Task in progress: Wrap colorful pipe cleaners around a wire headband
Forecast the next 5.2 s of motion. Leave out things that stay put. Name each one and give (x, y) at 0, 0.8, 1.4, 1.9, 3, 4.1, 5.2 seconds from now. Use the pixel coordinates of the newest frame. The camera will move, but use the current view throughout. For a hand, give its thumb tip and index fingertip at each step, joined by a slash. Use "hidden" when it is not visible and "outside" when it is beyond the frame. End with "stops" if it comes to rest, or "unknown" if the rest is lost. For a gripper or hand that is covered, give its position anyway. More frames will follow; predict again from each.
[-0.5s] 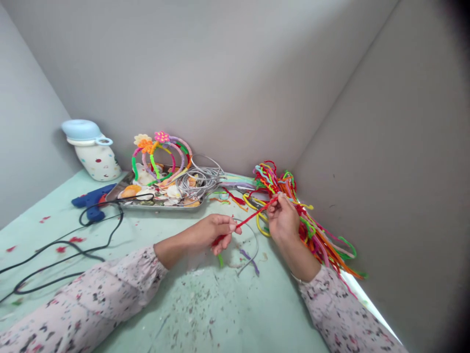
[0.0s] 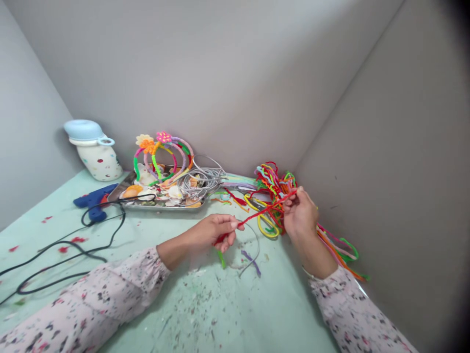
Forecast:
red pipe cleaner: (264, 209) (276, 205) (270, 196) (276, 195) (282, 192) (286, 196) (292, 195)
right hand: (298, 186)/(295, 192) (318, 175)/(315, 183) (267, 193)/(258, 200) (268, 196)/(259, 203) (264, 201)/(262, 213) stops

